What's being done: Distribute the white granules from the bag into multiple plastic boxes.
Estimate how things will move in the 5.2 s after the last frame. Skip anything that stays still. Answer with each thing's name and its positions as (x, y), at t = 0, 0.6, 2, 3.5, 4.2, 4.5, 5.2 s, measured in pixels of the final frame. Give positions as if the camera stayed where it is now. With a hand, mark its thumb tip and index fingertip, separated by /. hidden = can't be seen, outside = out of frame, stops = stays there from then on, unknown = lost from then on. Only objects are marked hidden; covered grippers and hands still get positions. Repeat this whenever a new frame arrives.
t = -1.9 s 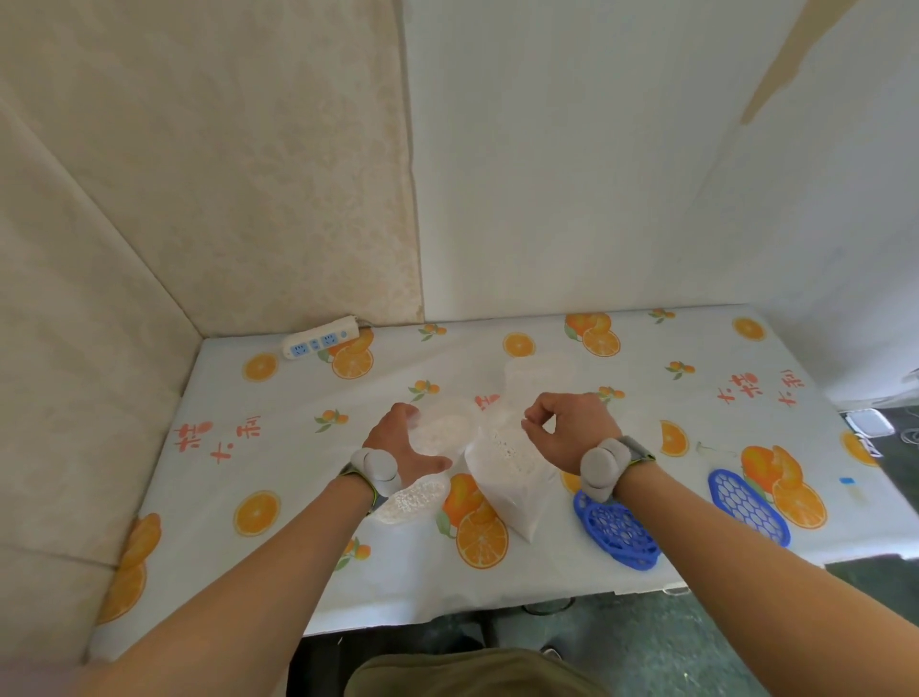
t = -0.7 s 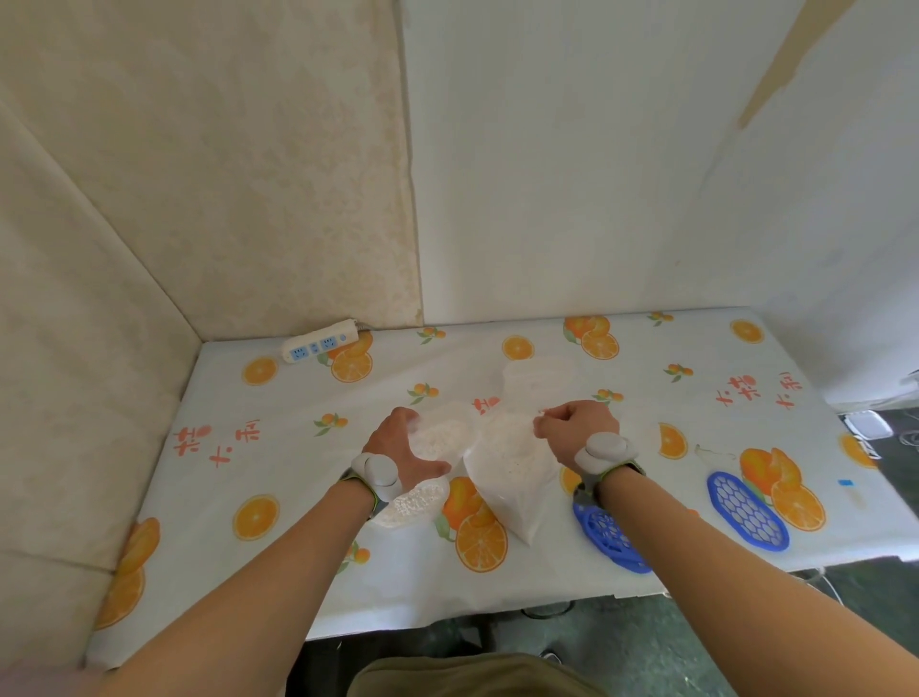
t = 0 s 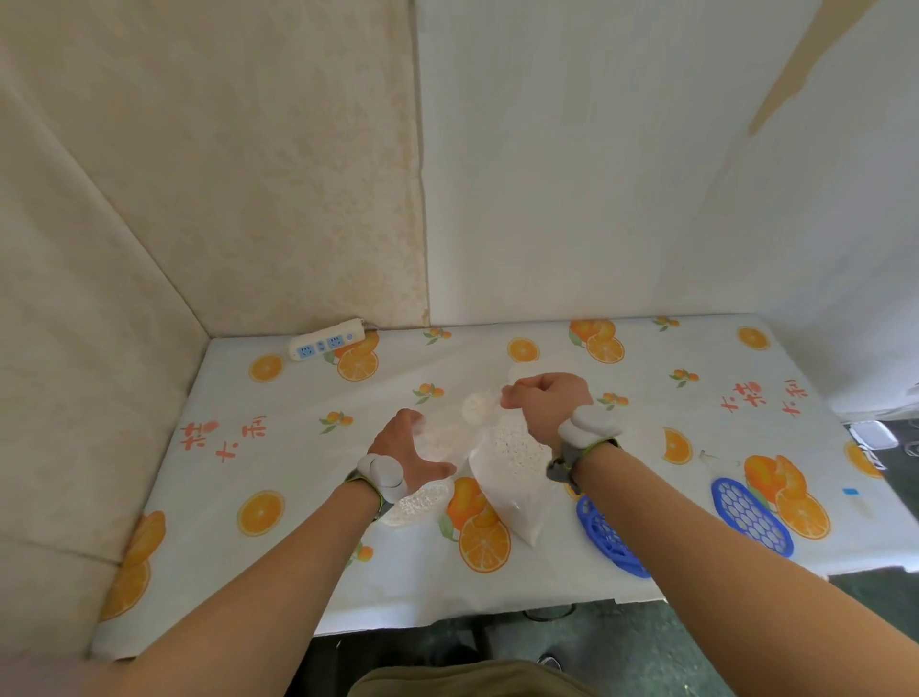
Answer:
small clear plastic scoop: (481, 407) (438, 426) (505, 451) (484, 395) (448, 419) (497, 410) (506, 451)
right hand: (505, 391)/(508, 394) (453, 416)/(459, 421) (527, 437)/(534, 448) (508, 381)/(513, 387) (470, 412)/(467, 417) (520, 399)/(526, 403) (522, 447)/(534, 460)

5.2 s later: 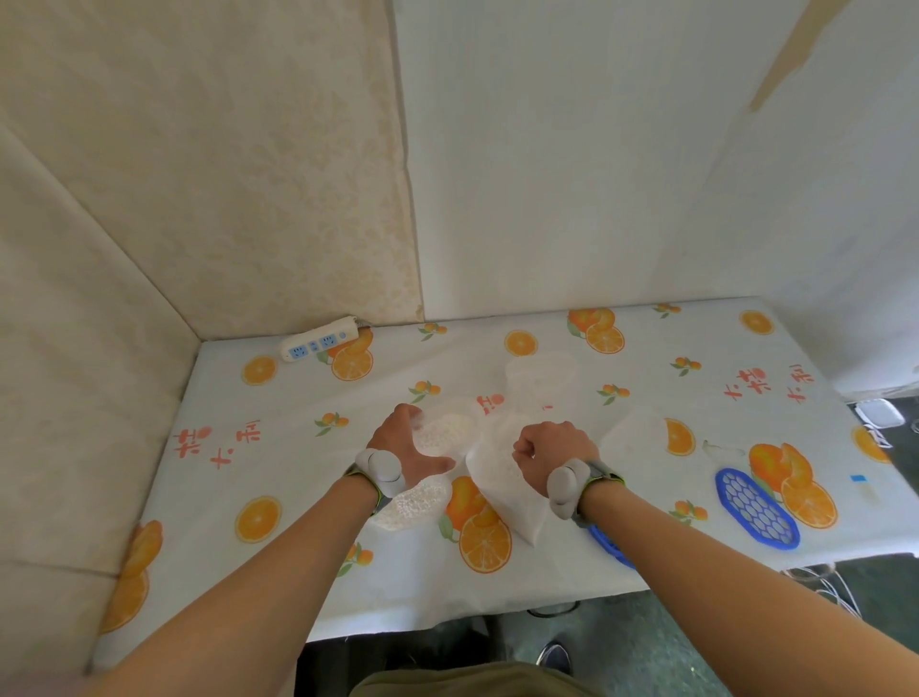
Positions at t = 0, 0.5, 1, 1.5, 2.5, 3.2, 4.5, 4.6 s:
small clear plastic scoop: (503, 453) (509, 446) (534, 433) (455, 411) (429, 386) (446, 358) (527, 327) (527, 327)
clear oval plastic box: (447, 430) (446, 429) (445, 430) (438, 431) (416, 413) (407, 434) stops
left hand: (456, 459)/(419, 413) (458, 459)/(419, 413) (457, 460)/(418, 412) (452, 460)/(415, 410) (418, 445)/(394, 402) (420, 414)/(408, 389) (515, 337)/(519, 345) (516, 335)/(522, 342)
right hand: (520, 448)/(532, 462) (528, 432)/(534, 441) (561, 418)/(561, 423) (477, 396)/(482, 404) (445, 377)/(450, 383) (475, 353)/(487, 355) (553, 394)/(552, 349) (553, 399)/(545, 344)

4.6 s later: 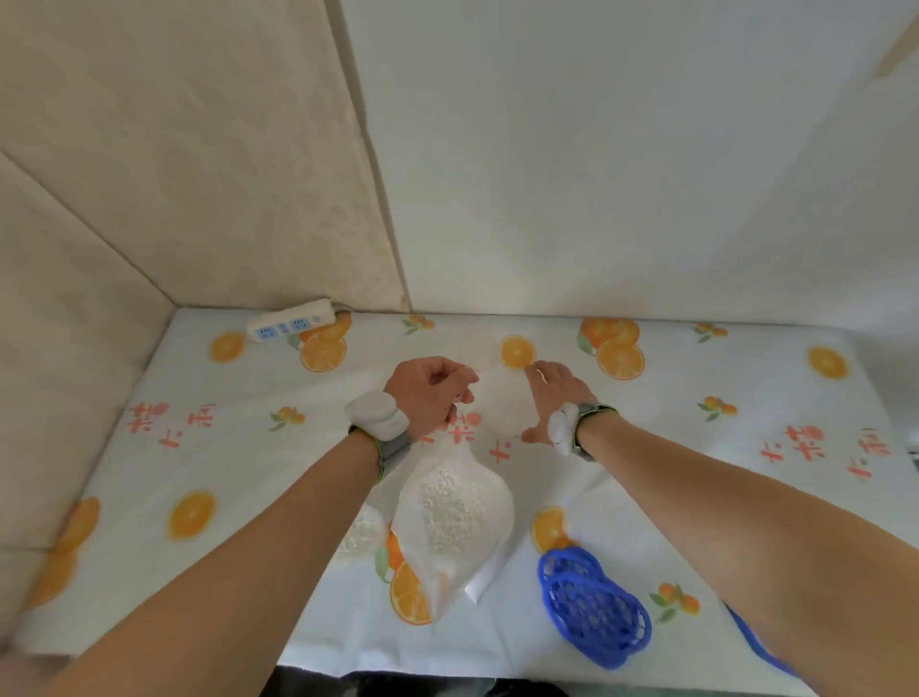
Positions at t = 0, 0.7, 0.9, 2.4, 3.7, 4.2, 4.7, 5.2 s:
small clear plastic scoop: (485, 362) (482, 383) (462, 465) (463, 512) (467, 503) (589, 581) (582, 573) (454, 506)
clear oval plastic box: (510, 400) (543, 416) (563, 459) (569, 571) (570, 580) (593, 599) (598, 594) (577, 564)
left hand: (469, 371)/(475, 381) (459, 394)/(462, 405) (431, 467)/(437, 466) (451, 496)/(427, 517) (431, 480)/(429, 508) (565, 549)/(550, 580) (552, 560)/(566, 542) (424, 496)/(430, 505)
right hand: (528, 436)/(533, 366) (550, 457)/(585, 392) (558, 503)/(621, 450) (552, 598)/(611, 538) (551, 606)/(612, 543) (557, 608)/(618, 545) (566, 602)/(623, 543) (560, 587)/(615, 523)

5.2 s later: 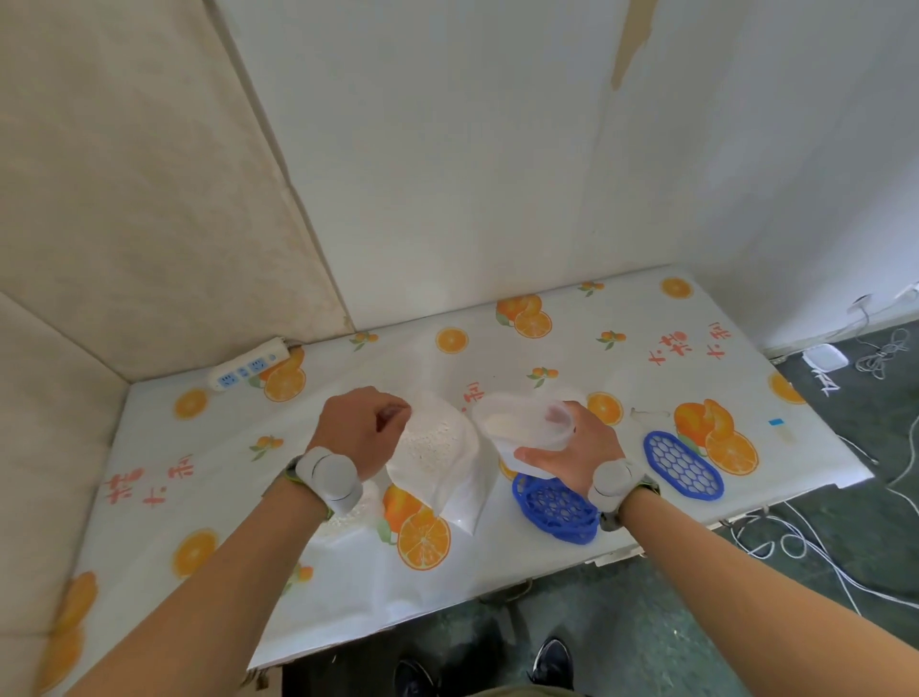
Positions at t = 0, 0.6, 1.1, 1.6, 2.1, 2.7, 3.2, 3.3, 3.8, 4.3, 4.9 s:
small clear plastic scoop: (427, 412) (444, 435) (443, 437) (422, 419) (453, 388) (532, 400) (499, 393) (484, 386) (432, 421) (445, 439) (444, 444)
clear oval plastic box: (523, 428) (524, 427) (519, 427) (515, 425) (518, 417) (538, 419) (524, 405) (522, 401) (513, 404) (515, 413) (514, 415)
left hand: (403, 410)/(409, 417) (432, 434)/(421, 446) (435, 440)/(419, 454) (393, 412)/(384, 436) (419, 377)/(424, 391) (511, 395)/(517, 398) (477, 396)/(486, 389) (465, 389)/(471, 385) (405, 419)/(404, 438) (434, 435)/(428, 450) (421, 443)/(417, 447)
right hand: (516, 449)/(546, 406) (517, 447)/(545, 405) (512, 447)/(541, 405) (512, 448)/(540, 400) (514, 440)/(543, 393) (519, 437)/(548, 394) (515, 430)/(544, 390) (515, 429)/(542, 389) (508, 429)/(537, 388) stops

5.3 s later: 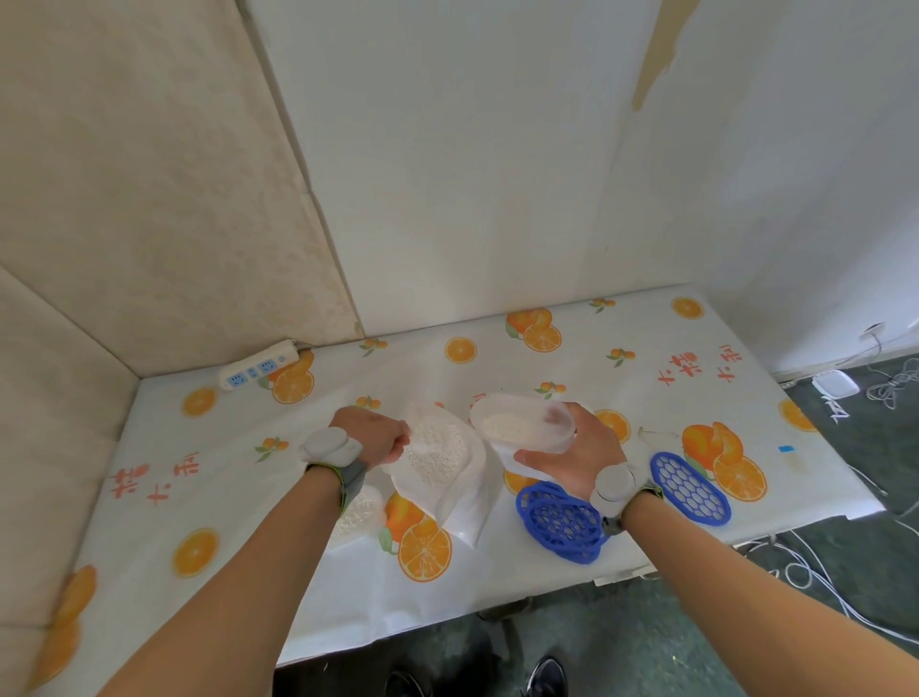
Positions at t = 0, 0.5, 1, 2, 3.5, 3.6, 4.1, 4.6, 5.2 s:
small clear plastic scoop: (429, 435) (504, 396) (541, 411) (444, 443) (420, 407) (436, 399) (538, 406) (534, 408) (435, 428)
clear oval plastic box: (523, 427) (528, 424) (543, 427) (520, 423) (516, 421) (516, 420) (541, 424) (539, 420) (526, 413)
left hand: (401, 432)/(400, 434) (481, 393)/(478, 403) (521, 402)/(526, 410) (425, 434)/(419, 454) (391, 405)/(394, 410) (408, 395)/(410, 401) (517, 394)/(524, 404) (513, 408)/(524, 396) (420, 426)/(420, 437)

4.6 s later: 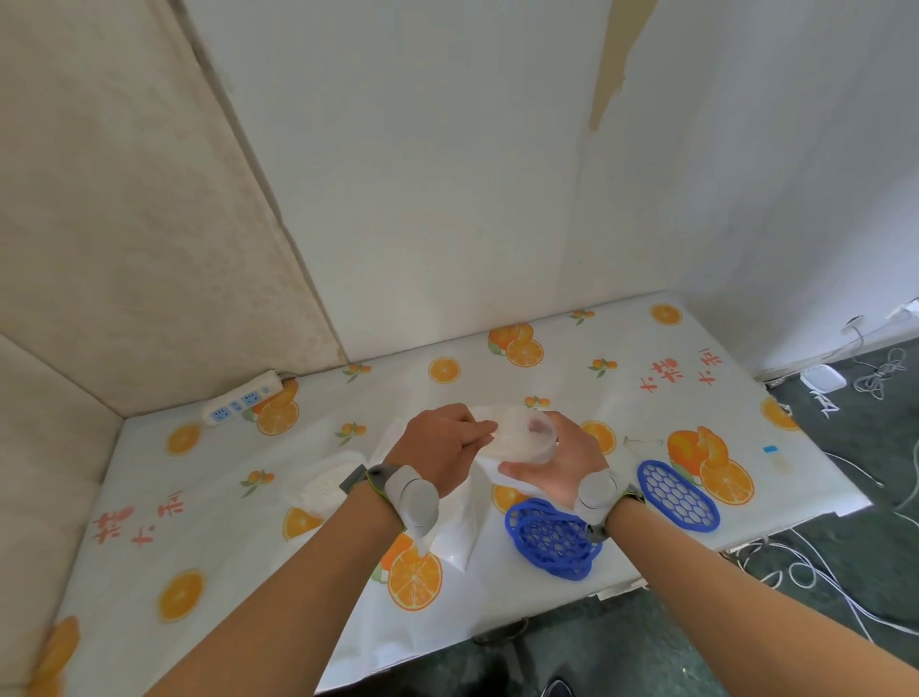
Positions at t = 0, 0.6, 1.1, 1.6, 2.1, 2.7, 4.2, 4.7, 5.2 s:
small clear plastic scoop: (507, 428) (414, 454) (436, 479) (432, 476) (410, 427) (507, 421) (447, 368) (469, 371) (496, 383)
clear oval plastic box: (515, 438) (502, 432) (504, 440) (501, 438) (493, 439) (521, 441) (464, 405) (480, 415) (480, 415)
left hand: (486, 429)/(497, 417) (397, 452)/(399, 463) (424, 481)/(415, 499) (405, 463)/(403, 466) (386, 427)/(381, 438) (489, 415)/(495, 422) (429, 369)/(435, 370) (453, 371)/(456, 373) (476, 381)/(480, 385)
right hand: (502, 466)/(527, 419) (499, 459)/(525, 413) (501, 466)/(526, 421) (498, 465)/(524, 420) (489, 466)/(518, 415) (504, 465)/(530, 420) (474, 428)/(483, 398) (511, 443)/(523, 399) (552, 481)/(548, 427)

